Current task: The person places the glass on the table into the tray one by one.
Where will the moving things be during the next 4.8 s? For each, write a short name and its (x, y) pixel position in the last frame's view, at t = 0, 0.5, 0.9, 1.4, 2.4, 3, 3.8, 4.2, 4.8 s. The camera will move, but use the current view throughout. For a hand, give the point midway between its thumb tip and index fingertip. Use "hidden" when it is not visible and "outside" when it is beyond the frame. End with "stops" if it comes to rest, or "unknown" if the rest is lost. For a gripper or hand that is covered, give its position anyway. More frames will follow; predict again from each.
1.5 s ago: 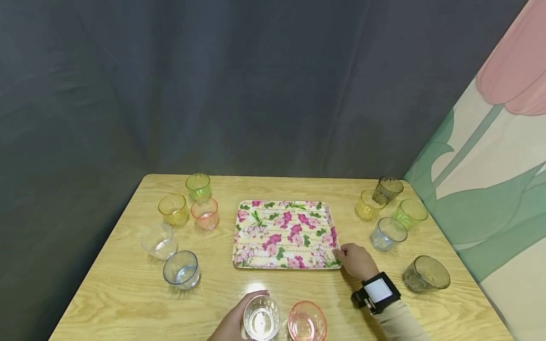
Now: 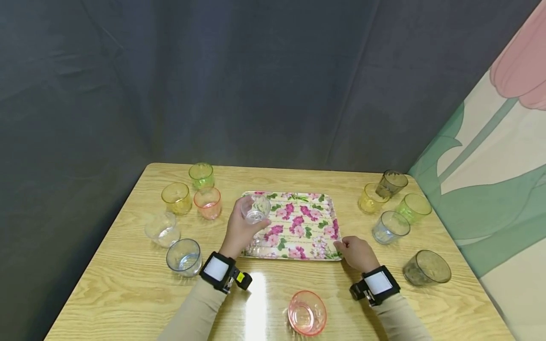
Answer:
clear glass cup: (257, 209) (253, 194) (247, 190) (252, 190) stops
left hand: (265, 207) (261, 193) (255, 189) (259, 189) (258, 189) (252, 185) (246, 176) (278, 230) (295, 287)

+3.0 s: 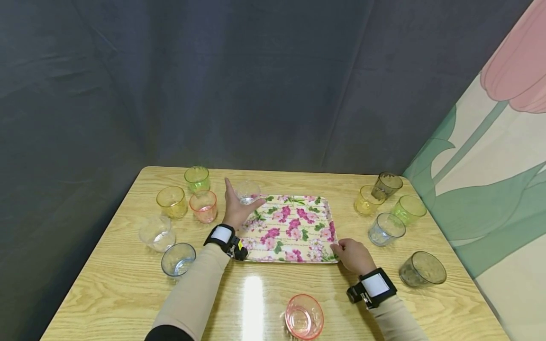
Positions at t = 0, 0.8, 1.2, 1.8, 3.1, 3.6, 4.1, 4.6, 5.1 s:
pink glass cup: (304, 316) (304, 316) (304, 316) (304, 316) (306, 319) (305, 319) (291, 284) (261, 241) (245, 220)
left hand: (249, 187) (242, 179) (274, 233) (293, 290) (317, 313) (316, 318) (304, 285) (274, 240) (256, 219)

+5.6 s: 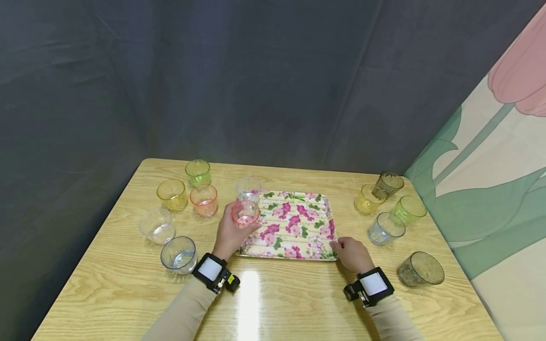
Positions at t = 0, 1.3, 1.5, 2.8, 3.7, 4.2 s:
left hand: (255, 212) (252, 208) (248, 208) (234, 228) (182, 244) (186, 248)

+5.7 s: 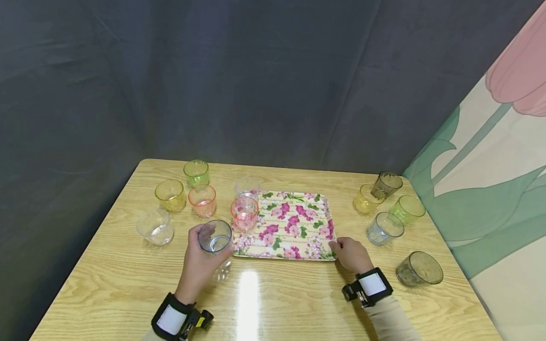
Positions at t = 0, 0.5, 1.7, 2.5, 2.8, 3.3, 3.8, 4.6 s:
blue glass cup: (215, 237) (236, 234) (241, 236) stops
left hand: (227, 237) (247, 232) (249, 233) (225, 216) (227, 218) (236, 229) stops

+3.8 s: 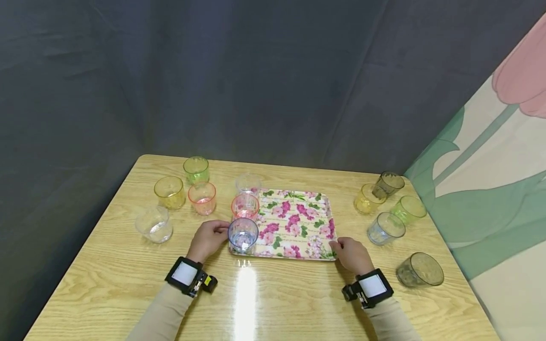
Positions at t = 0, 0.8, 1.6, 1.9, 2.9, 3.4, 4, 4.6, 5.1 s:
smoky brown glass cup: (420, 270) (420, 270) (420, 270) (420, 270) (420, 270) (418, 270) (419, 260) (397, 235) (368, 212)
right hand: (341, 248) (348, 241) (459, 229) (472, 239) (447, 259) (424, 267) (424, 257) (403, 232) (373, 210)

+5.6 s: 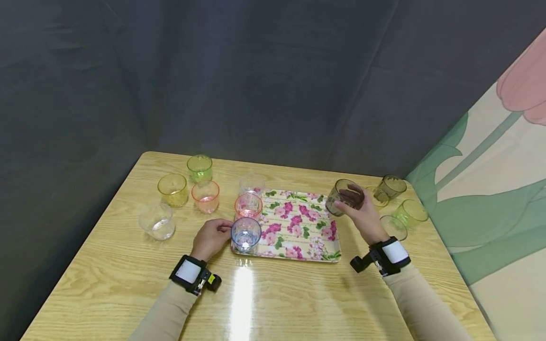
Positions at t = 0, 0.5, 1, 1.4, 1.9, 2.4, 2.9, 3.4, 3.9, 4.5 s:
smoky brown glass cup: (345, 197) (314, 188) (289, 190) (277, 194) stops
right hand: (350, 193) (318, 185) (292, 188) (281, 192) (281, 192) (281, 190) (280, 189) (283, 190) (305, 183) (362, 186)

